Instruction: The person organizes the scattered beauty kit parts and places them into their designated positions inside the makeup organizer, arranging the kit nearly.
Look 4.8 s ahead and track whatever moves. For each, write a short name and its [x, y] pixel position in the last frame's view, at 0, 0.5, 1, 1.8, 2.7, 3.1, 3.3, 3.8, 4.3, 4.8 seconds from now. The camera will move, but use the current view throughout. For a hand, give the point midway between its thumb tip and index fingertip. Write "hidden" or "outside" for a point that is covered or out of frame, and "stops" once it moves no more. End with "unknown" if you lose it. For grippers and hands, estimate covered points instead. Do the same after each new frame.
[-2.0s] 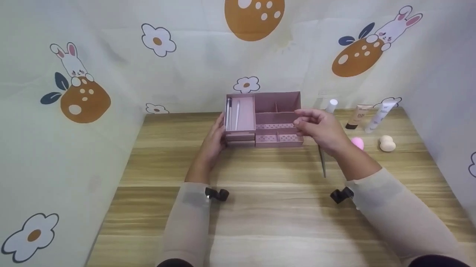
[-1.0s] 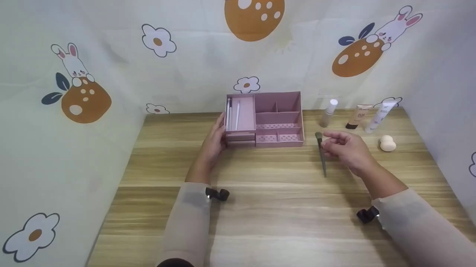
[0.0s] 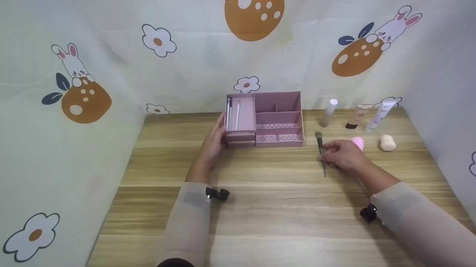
green makeup brush: [322, 154] [323, 153] [322, 150] [312, 144] [274, 126] [261, 119] [256, 117] [246, 107] stops
right hand: [318, 155] [318, 156] [318, 153] [307, 140] [272, 129] [259, 122] [253, 119] [244, 110] stops

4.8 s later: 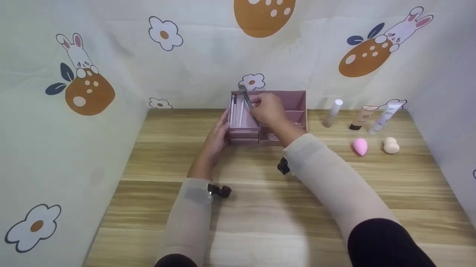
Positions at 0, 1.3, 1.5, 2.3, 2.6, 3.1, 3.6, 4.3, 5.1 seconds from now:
right hand: [248, 109] [251, 110] [251, 110] [255, 109] [270, 114] [302, 123] [338, 133] [376, 140] [396, 143]

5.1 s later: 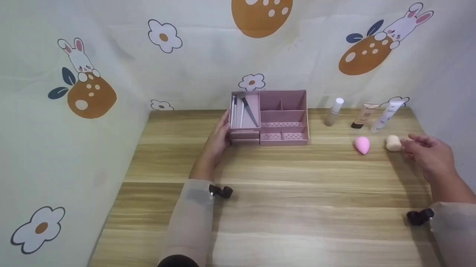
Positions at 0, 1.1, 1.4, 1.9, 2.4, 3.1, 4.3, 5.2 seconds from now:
beige gourd-shaped makeup sponge: [393, 143] [392, 143] [393, 140] [365, 135] [330, 133] [301, 128] [274, 132] [272, 136]
right hand: [399, 141] [389, 146] [388, 143] [363, 139] [330, 136] [302, 131] [274, 135] [279, 135]

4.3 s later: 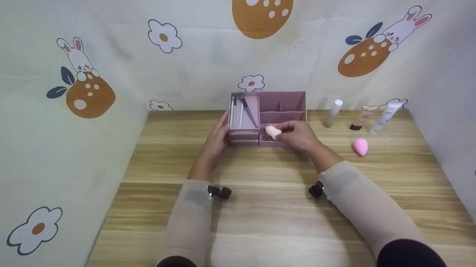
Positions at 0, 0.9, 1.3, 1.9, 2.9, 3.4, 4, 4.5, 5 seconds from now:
pink teardrop makeup sponge: [361, 146] [361, 146] [361, 146] hidden [361, 147] [358, 147] [351, 144] [335, 140] [313, 133]
right hand: [273, 136] [278, 136] [293, 135] [332, 135] [362, 140] [356, 144] [348, 141] [333, 137] [312, 131]

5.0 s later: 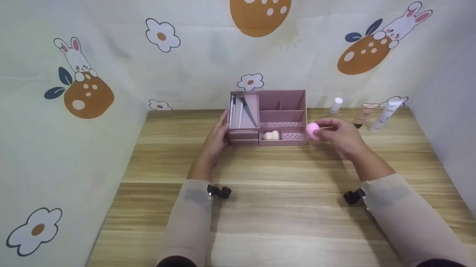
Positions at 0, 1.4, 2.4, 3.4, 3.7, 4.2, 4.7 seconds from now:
pink teardrop makeup sponge: [313, 131] [290, 134] stops
right hand: [312, 130] [287, 134] [290, 131] [333, 127] [358, 120] [395, 104] [397, 101]

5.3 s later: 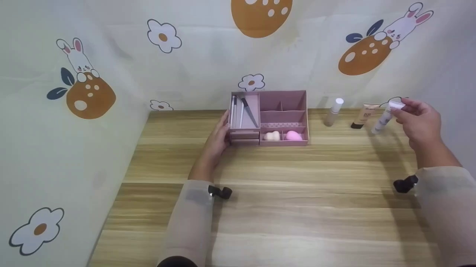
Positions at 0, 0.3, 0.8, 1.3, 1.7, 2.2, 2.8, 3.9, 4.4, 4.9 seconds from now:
white cosmetic tube: [387, 117] [386, 118] [386, 118] [361, 115] [338, 112] [308, 98] [280, 89] [264, 102] stops
right hand: [390, 106] [390, 107] [390, 104] [365, 99] [341, 96] [309, 84] [279, 78] [261, 94] [266, 94] [267, 95]

